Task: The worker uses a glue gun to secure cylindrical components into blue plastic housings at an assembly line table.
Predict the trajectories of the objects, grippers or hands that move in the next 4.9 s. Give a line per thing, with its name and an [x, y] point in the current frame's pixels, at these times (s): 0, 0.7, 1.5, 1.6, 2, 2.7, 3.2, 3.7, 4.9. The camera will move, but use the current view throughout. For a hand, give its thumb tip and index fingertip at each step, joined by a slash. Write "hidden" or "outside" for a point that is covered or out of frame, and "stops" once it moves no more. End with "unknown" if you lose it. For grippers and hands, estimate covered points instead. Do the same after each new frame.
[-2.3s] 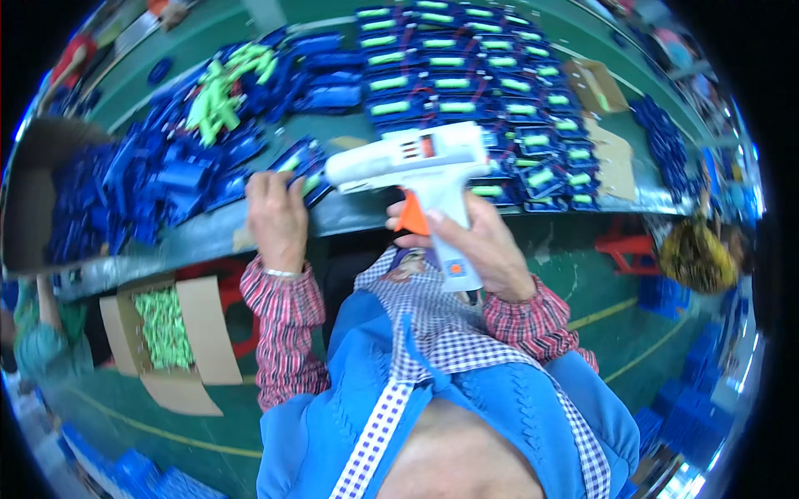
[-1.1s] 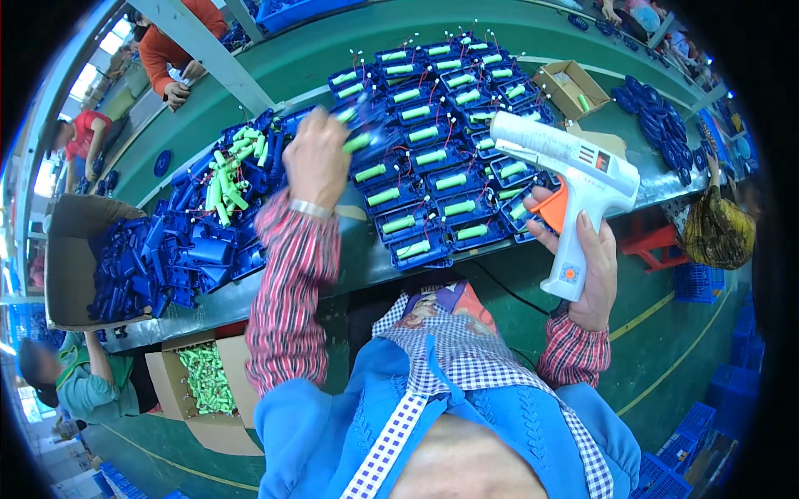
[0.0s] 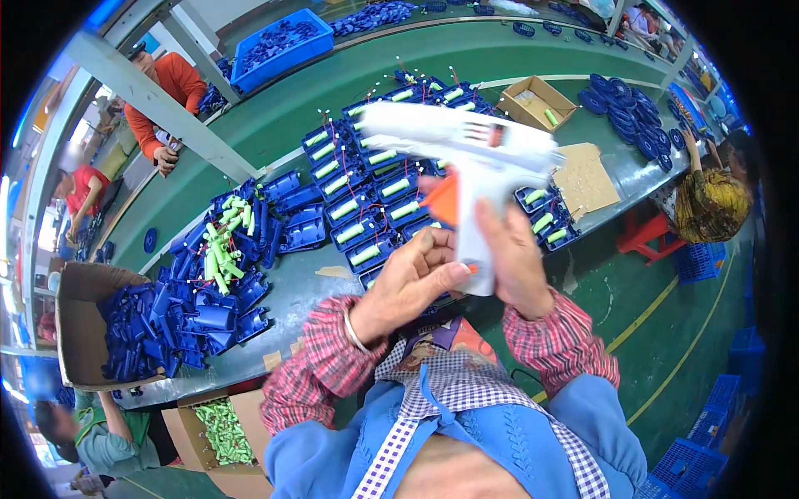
white glue gun with orange trigger: [477, 156] [233, 294] [249, 312] [254, 302] [253, 305] [252, 317] [251, 317] [252, 310] [355, 318]
bunch of blue housings with green batteries: [418, 84] [418, 84] [403, 91] [417, 83] [423, 84] [440, 75] [420, 68] [503, 54] [522, 126]
left hand: [462, 268]/[463, 238] [272, 328]/[272, 321] [285, 334]/[280, 330] [292, 332]/[285, 326] [296, 331]/[285, 323] [284, 344]/[285, 343] [291, 348]/[284, 341] [293, 347]/[286, 334] [388, 391]/[367, 353]
right hand: [478, 198]/[452, 172] [402, 72]/[421, 54] [410, 97]/[410, 85] [419, 93]/[418, 82] [437, 92]/[437, 73] [448, 87]/[449, 74] [430, 78]/[433, 57] [498, 65]/[503, 53] [437, 381]/[418, 348]

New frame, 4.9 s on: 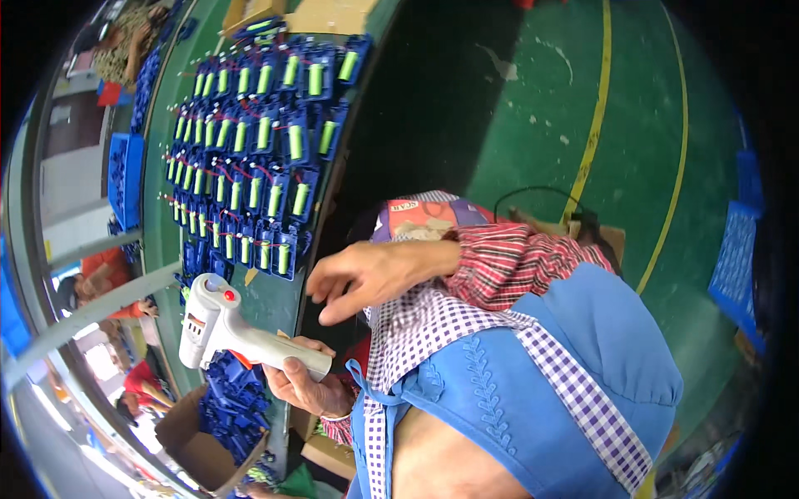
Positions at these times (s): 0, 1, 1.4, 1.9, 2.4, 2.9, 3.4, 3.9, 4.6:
white glue gun with orange trigger: [218, 327] [259, 292] [270, 202] [266, 194] [260, 185] [261, 197] [250, 207] [256, 226] [252, 257]
blue plastic housing: [220, 276] [220, 276] [220, 276] [216, 275] [241, 312] [251, 300] [234, 289] [251, 316] [245, 334]
blue plastic housing: [221, 262] [221, 262] [221, 262] [221, 262] [221, 262] [221, 262] [227, 280] [241, 314] [232, 334]
left hand: [283, 357]/[276, 330] [323, 337]/[305, 317] [318, 318]/[316, 306] [235, 275]/[226, 276] [259, 291]/[257, 301] [269, 286]/[252, 283] [263, 268]/[245, 259] [283, 292]/[256, 287] [222, 313]/[219, 328]
right hand: [325, 315]/[311, 291] [286, 342]/[267, 335] [294, 256]/[260, 229] [299, 234]/[274, 214] [298, 229]/[279, 207] [298, 242]/[278, 216] [289, 248]/[273, 222] [291, 267]/[276, 237] [282, 292]/[273, 262]

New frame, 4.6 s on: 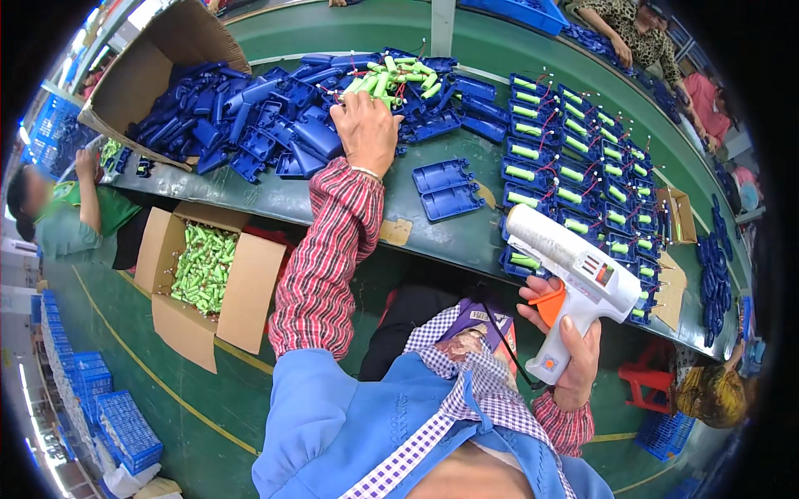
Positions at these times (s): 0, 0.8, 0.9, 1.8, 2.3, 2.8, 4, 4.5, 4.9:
white glue gun with orange trigger: [584, 277] [521, 202] [519, 198] [523, 184] [537, 189] [523, 178] [536, 203] [542, 214] [532, 223]
green cylindrical battery with wires: [358, 90] [371, 211] [370, 212] [388, 187] [435, 174] stops
green cylindrical battery with wires: hidden hidden hidden hidden hidden hidden [350, 96] [368, 156] [380, 192]
left hand: [397, 119]/[376, 111] [374, 211]/[365, 206] [374, 213]/[366, 208] [386, 193]/[381, 188] [435, 177]/[430, 168] [435, 179]/[430, 169] [355, 100]/[345, 103] [371, 163]/[360, 155] [379, 197]/[370, 187]
right hand: [566, 318]/[555, 276] [515, 230]/[498, 222] [512, 226]/[496, 219] [514, 206]/[503, 207] [530, 214]/[514, 212] [513, 202]/[503, 204] [530, 229]/[513, 217] [536, 240]/[518, 228] [524, 250]/[507, 243]

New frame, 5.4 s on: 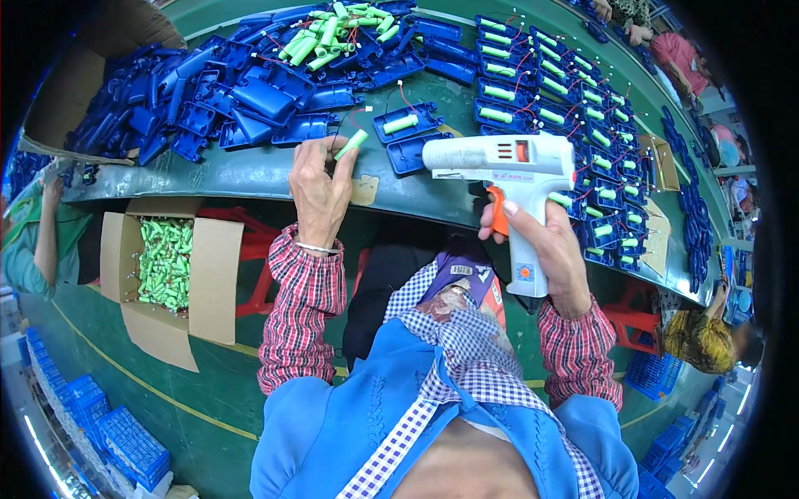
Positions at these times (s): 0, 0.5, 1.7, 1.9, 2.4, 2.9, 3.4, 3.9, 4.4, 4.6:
white glue gun with orange trigger: [514, 170] [526, 167] [529, 173] [531, 172] [557, 201] [584, 217] [661, 266] [653, 266] [638, 233] [632, 227]
blue plastic housing: [412, 155] [412, 155] [412, 155] [412, 155] [439, 143] [431, 147] [567, 129] [564, 119] hidden hidden
blue plastic housing: [406, 124] [406, 124] [406, 124] [406, 124] [425, 114] [420, 117] [562, 100] [566, 93] hidden hidden
green cylindrical battery with wires: [399, 124] [399, 124] [399, 124] [399, 124] [415, 114] [407, 117] [560, 100] hidden hidden hidden
green cylindrical battery with wires: [351, 145] [407, 145] [414, 151] [412, 149] [412, 145] [397, 146] [544, 123] hidden hidden hidden
blue plastic housing: [303, 128] [303, 128] [303, 128] [303, 128] [303, 128] [303, 128] [303, 128] [303, 128] [319, 124] [325, 132]
left hand: [353, 151]/[343, 145] [407, 150]/[398, 138] [411, 155]/[405, 144] [411, 151]/[404, 141] [405, 136]/[396, 128] [391, 131]/[385, 127] [541, 111]/[535, 105] [560, 122]/[559, 113] [318, 115]/[325, 101] [325, 119]/[330, 114]
right hand: [509, 201]/[490, 199] [518, 195]/[501, 194] [520, 205]/[505, 210] [523, 203]/[506, 207] [550, 231]/[528, 203] [581, 248]/[555, 217] [654, 291]/[641, 257] [649, 294]/[634, 259] [637, 263]/[621, 232] [630, 262]/[612, 229]

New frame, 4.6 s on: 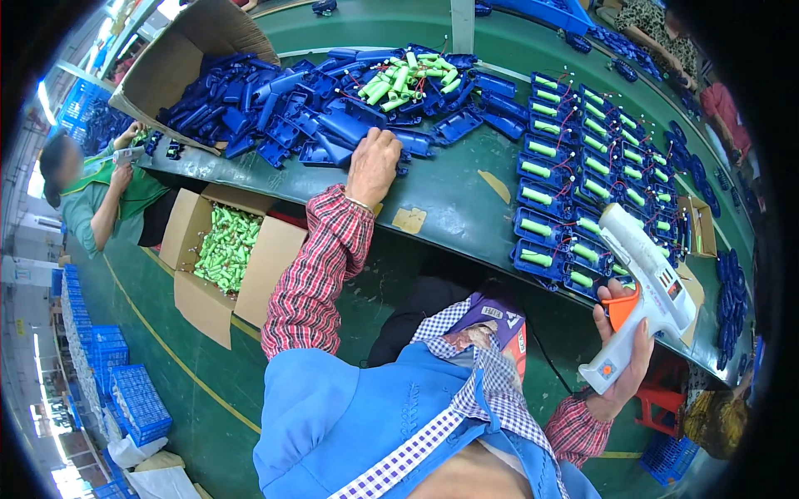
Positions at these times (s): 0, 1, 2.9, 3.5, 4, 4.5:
white glue gun with orange trigger: [652, 284] [657, 289] [580, 217] [541, 182] [534, 178] [555, 179]
blue plastic housing: [411, 143] [469, 165] stops
blue plastic housing: [392, 166] [450, 185] stops
blue plastic cover: [342, 128] [316, 182] [365, 181] stops
green cylindrical battery with wires: hidden hidden hidden [416, 216] [416, 217] [456, 149]
left hand: [394, 155]/[399, 151] [419, 174]/[406, 153] [435, 202]/[449, 190] [422, 229]/[422, 216] [416, 225]/[413, 215] [455, 153]/[451, 142]
right hand: [645, 318]/[634, 286] [641, 315]/[630, 284] [576, 257]/[561, 232] [530, 207]/[517, 202] [521, 201]/[514, 200] [545, 200]/[535, 201]

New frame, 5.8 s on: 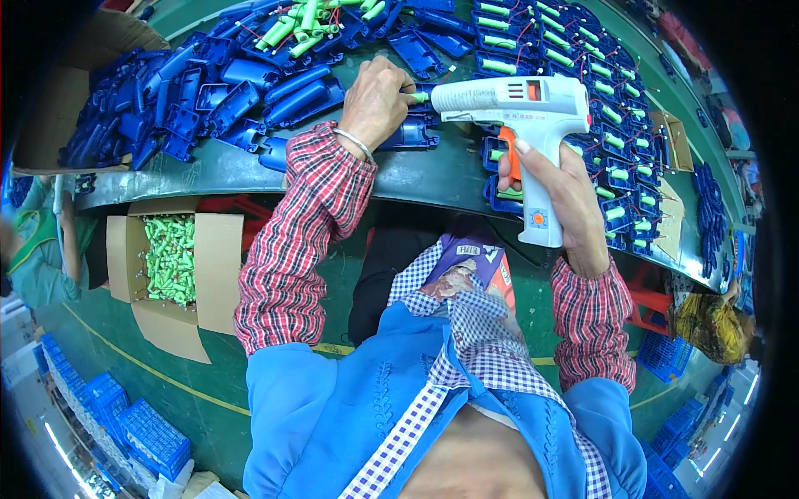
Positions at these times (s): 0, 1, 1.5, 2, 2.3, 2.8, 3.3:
white glue gun with orange trigger: [529, 110] [546, 126] [519, 134] [486, 133] [507, 137] [515, 141] hidden
green cylindrical battery with wires: hidden [255, 29] [281, 85] [389, 184] [382, 180] [365, 171] [393, 124]
left hand: [410, 97]/[407, 87] [256, 8]/[251, 12] [271, 52]/[283, 37] [374, 178]/[399, 154] [379, 175]/[386, 145] [365, 177]/[362, 165] [387, 123]/[388, 111]
right hand: [520, 140]/[505, 140] [547, 157]/[520, 142] [516, 165]/[490, 155] [473, 170]/[460, 164] [498, 167]/[481, 165] [510, 170]/[488, 166] unknown

